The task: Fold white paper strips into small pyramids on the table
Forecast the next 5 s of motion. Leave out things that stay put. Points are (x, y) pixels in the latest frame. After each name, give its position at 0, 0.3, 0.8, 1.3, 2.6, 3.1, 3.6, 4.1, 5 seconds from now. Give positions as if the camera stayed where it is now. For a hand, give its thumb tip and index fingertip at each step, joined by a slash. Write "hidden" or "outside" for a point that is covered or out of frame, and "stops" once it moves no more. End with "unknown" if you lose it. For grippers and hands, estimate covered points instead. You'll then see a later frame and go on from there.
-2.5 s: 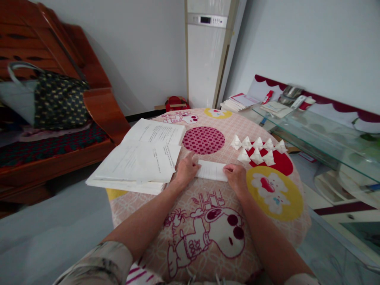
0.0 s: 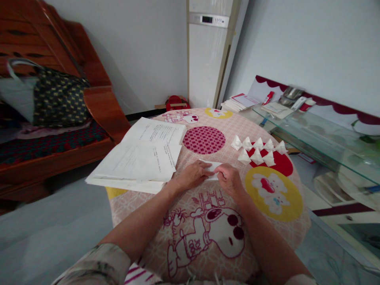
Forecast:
left hand: (207, 176)/(214, 178) (206, 177)/(214, 177) (205, 177)/(215, 175) (206, 176)/(215, 174) (208, 177)/(214, 169) (201, 177)/(207, 165) (192, 172)/(204, 164) (196, 168)/(203, 166) (206, 169)/(208, 170)
right hand: (220, 173)/(213, 175) (216, 180)/(208, 183) (217, 180)/(212, 183) (214, 178)/(212, 180) (216, 176)/(214, 178) (216, 178)/(214, 177) (216, 178)/(214, 177) (211, 180)/(209, 182) (217, 171)/(214, 174)

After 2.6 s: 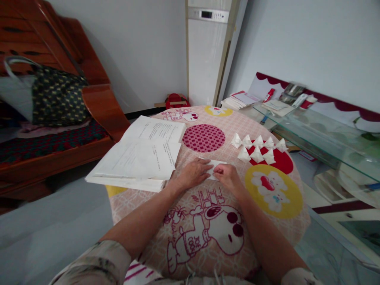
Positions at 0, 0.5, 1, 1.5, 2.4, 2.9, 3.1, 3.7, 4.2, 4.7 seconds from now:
white paper strip: (213, 169) (211, 169) (210, 169) (211, 167) (211, 164) (211, 165) (213, 167) (212, 165) (212, 161) (209, 160)
left hand: (208, 175)/(213, 168) (200, 175)/(207, 163) (192, 171)/(204, 162) (195, 166)/(203, 164) (205, 167)/(207, 168) (207, 168)/(209, 170) (206, 167)/(207, 169) (207, 167)/(209, 168) (197, 156)/(199, 156) (205, 159)/(204, 160)
right hand: (215, 174)/(213, 176) (215, 176)/(214, 176) (216, 176)/(213, 175) (210, 178)/(208, 180) (217, 169)/(213, 172) (215, 169)/(211, 172) (221, 167)/(217, 169) (216, 167)/(211, 170) (228, 162)/(226, 164) (221, 165)/(221, 160)

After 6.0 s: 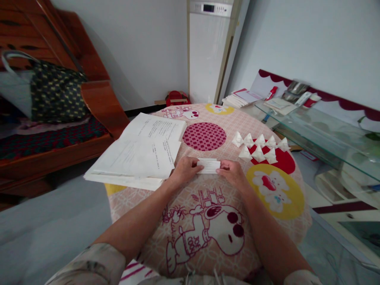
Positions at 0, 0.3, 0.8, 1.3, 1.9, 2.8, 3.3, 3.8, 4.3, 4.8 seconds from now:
left hand: (202, 167)/(198, 172) (198, 165)/(198, 161) (199, 165)/(197, 157) (199, 164)/(197, 157) (198, 164)/(199, 156) (201, 175)/(211, 173) (201, 175)/(212, 174) (202, 175)/(211, 174) (196, 173)/(198, 173) (204, 171)/(204, 173)

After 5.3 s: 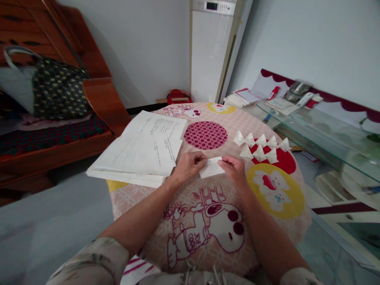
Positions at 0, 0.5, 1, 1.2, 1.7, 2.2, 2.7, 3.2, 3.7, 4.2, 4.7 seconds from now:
white paper strip: (211, 167) (209, 175) (208, 175) (208, 175) (217, 167) (212, 158) (212, 156) (214, 155) (212, 165) (215, 174) (215, 174)
left hand: (205, 161)/(206, 164) (208, 167)/(206, 171) (207, 167)/(205, 170) (206, 166)/(205, 169) (198, 158)/(198, 160) (202, 159)/(203, 159) (200, 161)/(204, 163) (208, 163)/(214, 155) (199, 171)/(205, 175) (198, 173)/(204, 177) (198, 178)/(206, 182)
right hand: (219, 162)/(221, 167) (213, 168)/(213, 170) (221, 165)/(220, 169) (214, 166)/(216, 169) (226, 160)/(226, 164) (229, 154)/(225, 158) (223, 158)/(223, 162) (220, 165)/(218, 172) (223, 161)/(226, 162) (223, 177)/(216, 165) (221, 184)/(211, 182)

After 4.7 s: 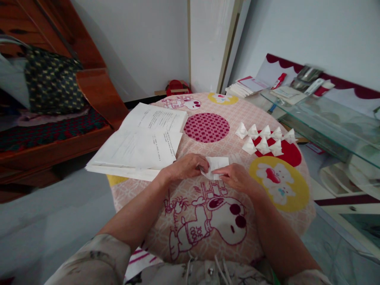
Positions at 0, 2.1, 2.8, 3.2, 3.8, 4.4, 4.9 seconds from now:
left hand: (200, 171)/(207, 175) (210, 164)/(208, 166) (209, 164)/(208, 165) (209, 163)/(208, 165) (209, 163)/(208, 165) (210, 167)/(212, 154) (201, 164)/(205, 147)
right hand: (223, 177)/(213, 176) (222, 180)/(216, 178) (219, 183)/(212, 180) (218, 182)/(214, 181) (215, 184)/(215, 185) stops

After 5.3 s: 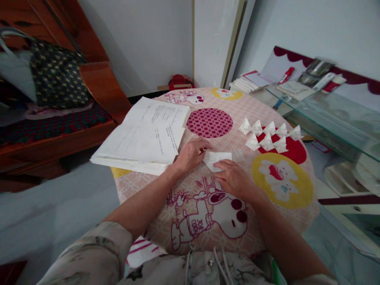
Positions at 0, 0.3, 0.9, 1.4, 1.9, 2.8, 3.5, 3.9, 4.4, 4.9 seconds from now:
left hand: (201, 153)/(211, 150) (206, 159)/(211, 161) (206, 160)/(211, 161) (209, 164)/(213, 161) (212, 169)/(214, 173) (210, 175)/(216, 178) (210, 176)/(216, 174) (209, 178)/(218, 176) (210, 181)/(217, 178) (211, 182)/(217, 178)
right hand: (217, 178)/(216, 183) (216, 174)/(214, 179) (216, 172)/(213, 177) (225, 175)/(216, 174) (228, 173)/(220, 176) (217, 160)/(217, 164) (217, 160)/(217, 164) (216, 159)/(217, 164) (218, 159)/(216, 161) (220, 159)/(215, 156)

